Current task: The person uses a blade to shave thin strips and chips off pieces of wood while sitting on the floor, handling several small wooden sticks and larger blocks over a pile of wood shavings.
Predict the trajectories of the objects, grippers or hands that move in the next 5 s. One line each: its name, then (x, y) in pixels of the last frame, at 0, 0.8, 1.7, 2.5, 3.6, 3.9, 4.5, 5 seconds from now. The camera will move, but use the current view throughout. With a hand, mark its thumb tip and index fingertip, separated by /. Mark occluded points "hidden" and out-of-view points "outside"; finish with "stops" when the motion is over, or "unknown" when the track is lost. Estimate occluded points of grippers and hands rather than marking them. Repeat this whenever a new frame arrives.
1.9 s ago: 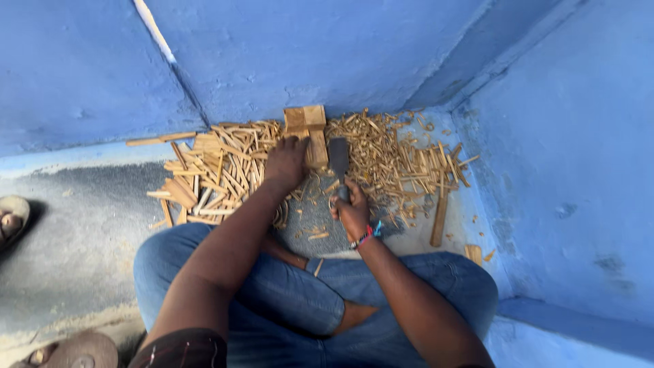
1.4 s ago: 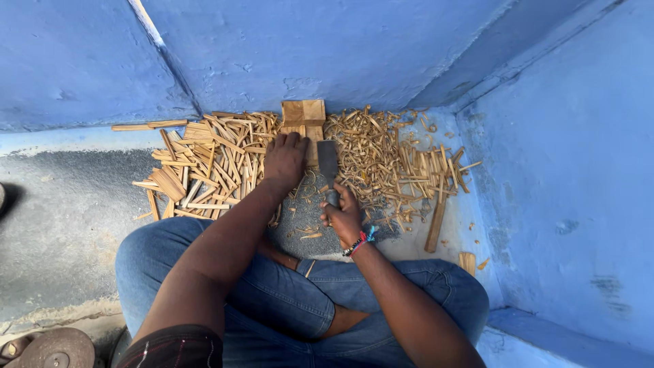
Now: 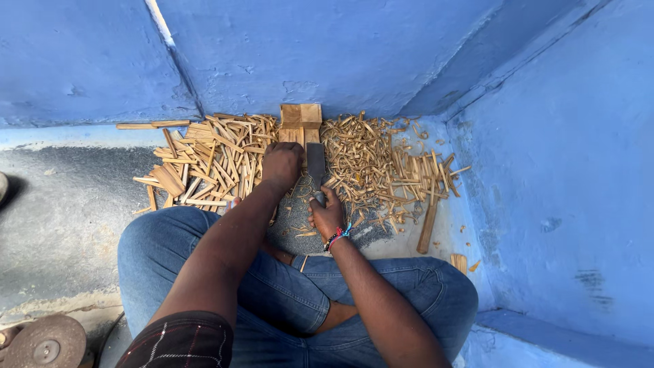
left hand: (300, 159)/(300, 155) (296, 153)/(303, 148) (298, 153)/(304, 150) (300, 172)/(307, 147) (317, 180)/(318, 155) (316, 178)/(317, 157) (305, 169)/(309, 148) (284, 147)/(292, 138)
right hand: (310, 200)/(318, 187) (313, 214)/(321, 191) (315, 211)/(320, 190) (315, 210)/(319, 188) (316, 200)/(321, 179) (316, 202)/(320, 182) (303, 189)/(308, 170) (307, 196)/(314, 177)

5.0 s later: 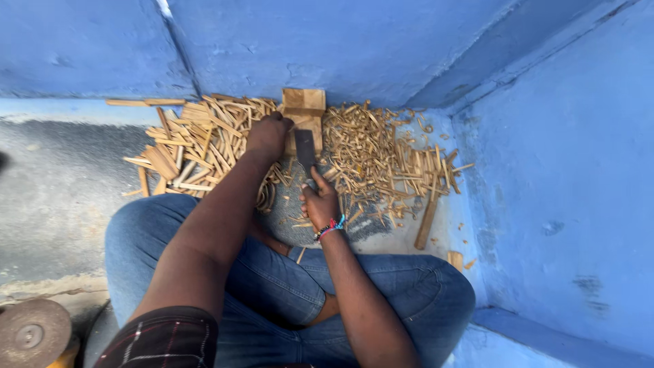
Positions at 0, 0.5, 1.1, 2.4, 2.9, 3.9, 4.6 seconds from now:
wide flat chisel: (309, 167) (317, 170) (319, 173) (312, 180) (312, 183) (309, 173) (309, 164)
left hand: (282, 135)/(290, 125) (292, 143)/(295, 133) (279, 147)/(284, 138) (294, 144)/(300, 135) (290, 148)/(300, 135) (291, 156)/(298, 134) (307, 153)/(308, 129)
right hand: (303, 187)/(312, 168) (311, 188)/(319, 171) (313, 192)/(322, 174) (312, 201)/(319, 181) (311, 201)/(316, 184) (308, 187)/(312, 171) (304, 181)/(311, 165)

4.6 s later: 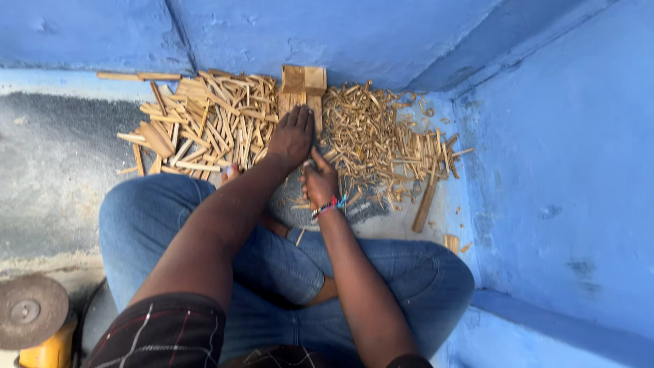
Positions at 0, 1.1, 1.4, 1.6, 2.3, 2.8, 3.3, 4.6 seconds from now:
wide flat chisel: (312, 147) (312, 138) (310, 133) (313, 128) (310, 138) (387, 121) (354, 138) (325, 152)
left hand: (309, 136)/(310, 111) (310, 149)/(310, 140) (307, 141)/(307, 131) (310, 133)/(311, 122) (305, 141)/(309, 129) (287, 104)/(297, 82) (266, 114)/(262, 122) (293, 128)/(295, 125)
right hand: (307, 165)/(314, 148) (309, 161)/(311, 144) (307, 155)/(309, 140) (310, 150)/(312, 134) (309, 155)/(311, 140) (362, 150)/(374, 135) (340, 154)/(341, 148) (316, 170)/(317, 165)

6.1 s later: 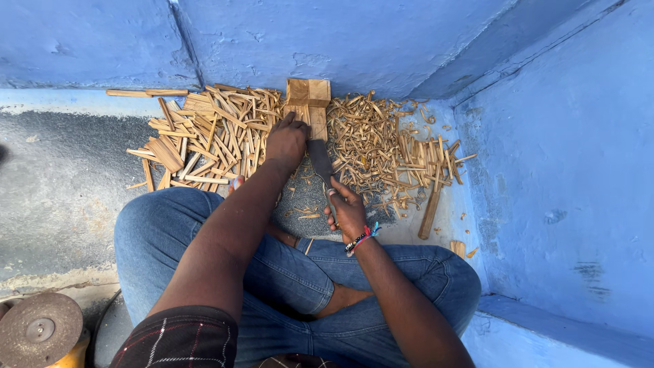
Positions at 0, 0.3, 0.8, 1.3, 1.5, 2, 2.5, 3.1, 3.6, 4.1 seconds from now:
wide flat chisel: (325, 176) (324, 174) (324, 172) (315, 153) (314, 144) (314, 143) (313, 140) (348, 155) (331, 162) (326, 163)
left hand: (303, 135)/(308, 128) (303, 134)/(308, 128) (303, 135)/(308, 129) (301, 136)/(308, 122) (301, 136)/(308, 122) (305, 141)/(310, 128) (308, 146)/(314, 137) (294, 131)/(306, 111) (300, 142)/(311, 126) (299, 136)/(301, 130)
right hand: (330, 192)/(330, 178) (330, 192)/(330, 177) (329, 188)/(327, 175) (320, 167)/(319, 155) (317, 160)/(317, 147) (320, 156)/(319, 143) (317, 155)/(315, 143) (344, 171)/(343, 164) (325, 178)/(329, 168) (321, 178)/(325, 168)

